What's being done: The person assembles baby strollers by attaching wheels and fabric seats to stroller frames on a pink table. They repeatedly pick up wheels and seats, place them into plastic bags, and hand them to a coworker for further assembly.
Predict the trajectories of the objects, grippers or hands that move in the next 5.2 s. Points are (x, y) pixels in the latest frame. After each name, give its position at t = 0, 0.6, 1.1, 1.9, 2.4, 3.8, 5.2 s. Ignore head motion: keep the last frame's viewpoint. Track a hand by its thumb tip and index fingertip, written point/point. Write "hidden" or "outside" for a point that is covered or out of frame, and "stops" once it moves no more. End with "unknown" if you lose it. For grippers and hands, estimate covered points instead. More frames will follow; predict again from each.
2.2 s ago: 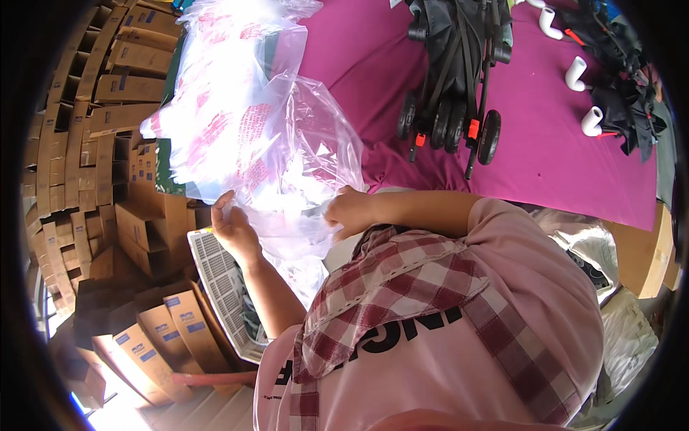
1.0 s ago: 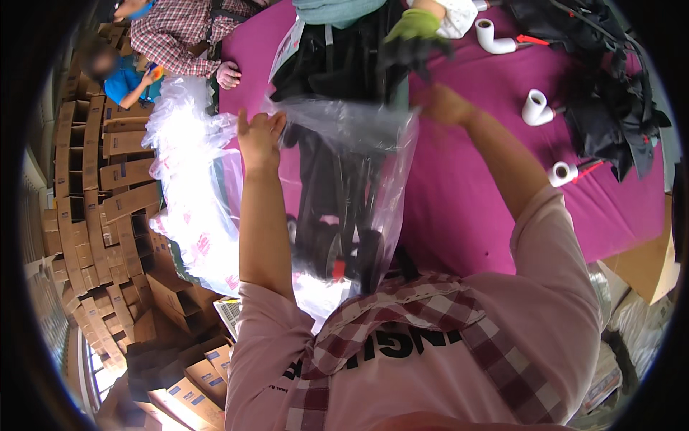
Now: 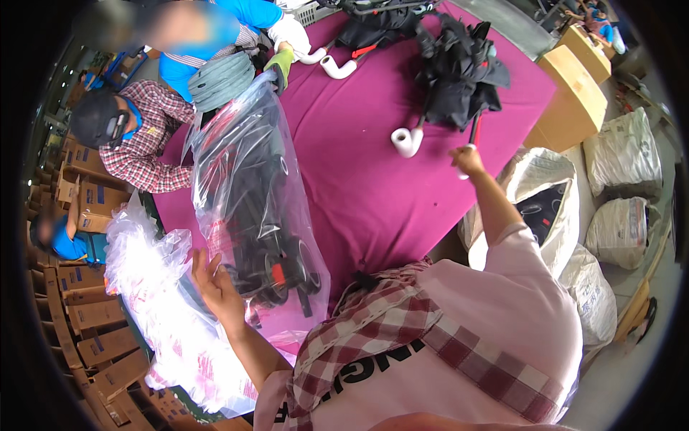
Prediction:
black folded stroller frame with white handles: (458, 81) (428, 145) (433, 116) (430, 133) (443, 133) (430, 140) (407, 128)
left hand: (220, 268)/(205, 249) (249, 258)/(238, 236) (331, 119)/(326, 88) (393, 167)/(393, 129) (383, 149)/(384, 116) (314, 229)/(309, 230) (297, 256)/(292, 255)
right hand: (444, 152)/(448, 161) (365, 168)/(365, 165) (376, 176)/(381, 169) (386, 228)/(376, 224) (384, 206)/(375, 198) (502, 114)/(502, 115) (503, 146)/(491, 154)

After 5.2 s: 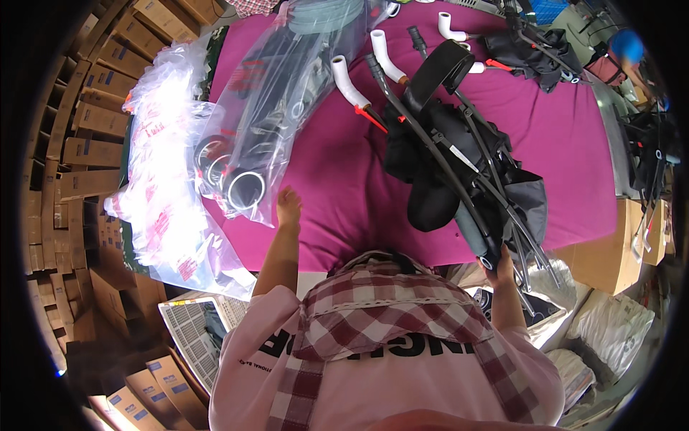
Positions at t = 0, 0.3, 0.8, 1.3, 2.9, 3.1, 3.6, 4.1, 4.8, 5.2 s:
clear plastic bag: (269, 113) (268, 110) (213, 42) stops
black folded stroller frame with white handles: (452, 162) (450, 158) (411, 127) (421, 144) stops
grey-green fabric canopy with tag: hidden hidden hidden hidden (249, 386) (241, 385) (150, 366) (156, 223) (240, 140) (289, 189)
left hand: (293, 191)/(291, 186) (276, 179)/(274, 171) (295, 245)/(296, 240) (263, 304)/(263, 299) (261, 388)/(270, 399) (251, 385)/(257, 390) (159, 371)/(154, 367) (189, 289)/(182, 268) (261, 248)/(260, 236) (219, 224)/(215, 222)
right hand: (503, 243)/(490, 239) (489, 248)/(473, 247) (404, 202)/(413, 186) (268, 303)/(263, 297) (225, 362)/(225, 358) (232, 363)/(233, 359) (232, 348)/(226, 339) (255, 266)/(251, 258) (374, 253)/(373, 242) (355, 182)/(372, 178)

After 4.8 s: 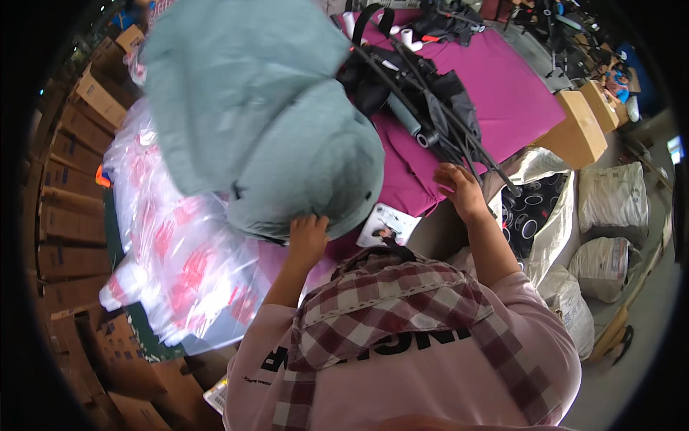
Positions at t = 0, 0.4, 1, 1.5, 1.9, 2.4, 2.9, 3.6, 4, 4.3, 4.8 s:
grey-green fabric canopy with tag: (274, 129) (336, 164) (330, 162) (392, 120) (409, 78) (400, 38) (373, 24) stops
left hand: (327, 238)/(324, 223) (267, 234)/(258, 239) (297, 215)/(277, 205) (327, 168)/(327, 166) (353, 110)/(328, 105) (364, 42)/(348, 41) (333, 32)/(328, 32) (338, 58)/(332, 60) (421, 138)/(420, 133) (459, 184)/(461, 178) (484, 199)/(482, 197)
right hand: (449, 165)/(439, 166) (391, 138)/(396, 138) (386, 147)/(379, 160) (459, 106)/(475, 89) (472, 95)/(481, 82) (420, 44)/(413, 35) (388, 22)/(381, 11) (447, 93)/(441, 99) (439, 151)/(443, 155) (488, 197)/(484, 198) (521, 222)/(523, 216)

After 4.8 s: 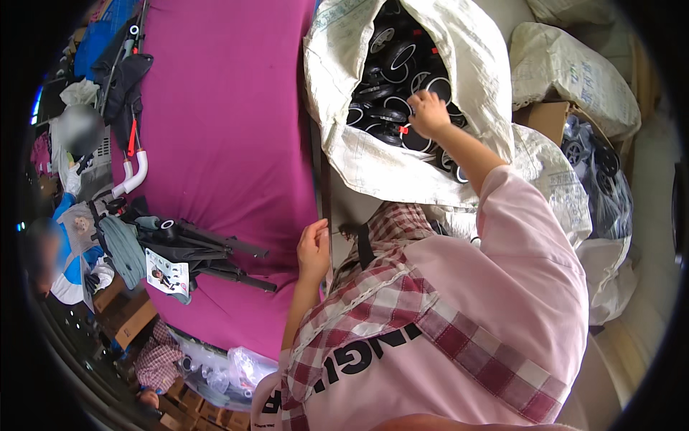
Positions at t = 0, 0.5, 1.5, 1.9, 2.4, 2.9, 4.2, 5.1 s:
black double wheel with red tab: hidden hidden (238, 209) (234, 303) (244, 274) stops
black double wheel with red tab: hidden hidden (268, 224) (198, 283) (241, 244) (230, 251) stops
left hand: (323, 233)/(323, 224) (321, 218)/(319, 209) (273, 290)/(244, 294) (249, 304)/(241, 302) (250, 279)/(257, 276) (260, 282)/(261, 277) (282, 352)/(280, 355) (275, 354)/(276, 355)
right hand: (415, 116)/(411, 102) (424, 97)/(418, 74) (305, 217)/(279, 209) (233, 268)/(215, 258) (277, 255)/(269, 246) (233, 236)/(236, 219) (268, 322)/(265, 320) (278, 314)/(275, 311)

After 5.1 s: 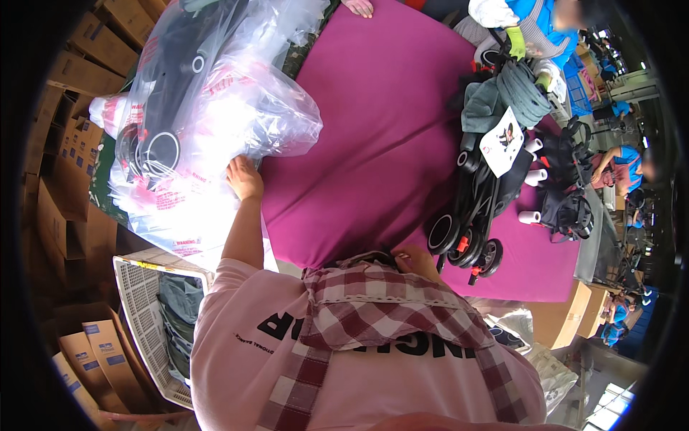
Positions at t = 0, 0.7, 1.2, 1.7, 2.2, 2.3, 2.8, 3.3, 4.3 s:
clear plastic bag: (248, 135) (345, 214) (345, 295) (330, 349) (326, 342) (323, 310) (354, 297) outside (296, 319)
left hand: (249, 160)/(244, 159) (367, 291)/(362, 287) (326, 302)/(313, 278) (350, 342)/(350, 334) (289, 352)/(278, 334) (273, 332)/(267, 321) (339, 329)/(346, 324) outside (285, 350)/(270, 328)
right hand: (397, 260)/(395, 252) (387, 230)/(370, 231) (365, 265)/(346, 270) (357, 309)/(354, 291) (361, 293)/(348, 288) (391, 250)/(387, 235) (425, 218)/(422, 207) unknown

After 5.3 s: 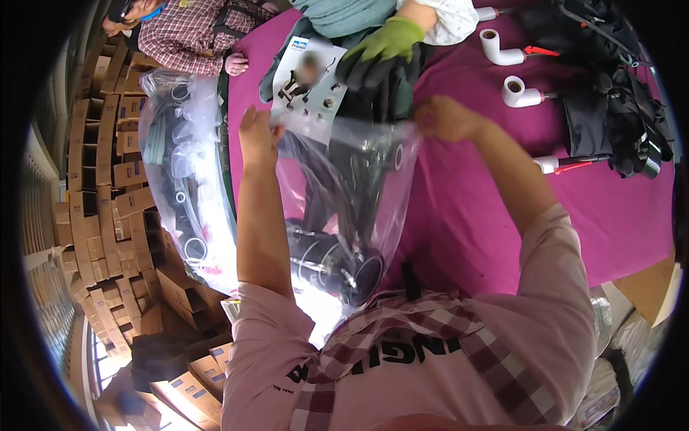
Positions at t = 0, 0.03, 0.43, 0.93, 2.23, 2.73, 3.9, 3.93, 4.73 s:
clear plastic bag: (342, 210) (343, 201) (334, 167) (348, 185) (319, 142) stops
black folded stroller frame with white handles: (614, 124) (614, 124) (614, 124) (614, 124) (560, 192) (494, 235) (506, 210) (509, 212) (522, 190)
left hand: (267, 122)/(259, 113) (266, 108)/(259, 100) (253, 168)/(244, 151) (240, 224)/(234, 208) (245, 232)/(240, 220) (286, 221)/(275, 195) (433, 191)/(440, 171) (436, 188)/(443, 169) (356, 235)/(354, 221)
right hand: (419, 139)/(421, 132) (421, 116)/(422, 112) (445, 156)/(433, 162) (452, 151)/(452, 155) (464, 240)/(465, 244) (392, 285)/(405, 284) (378, 246)/(388, 248) (380, 243)/(390, 245) (601, 213)/(611, 217)

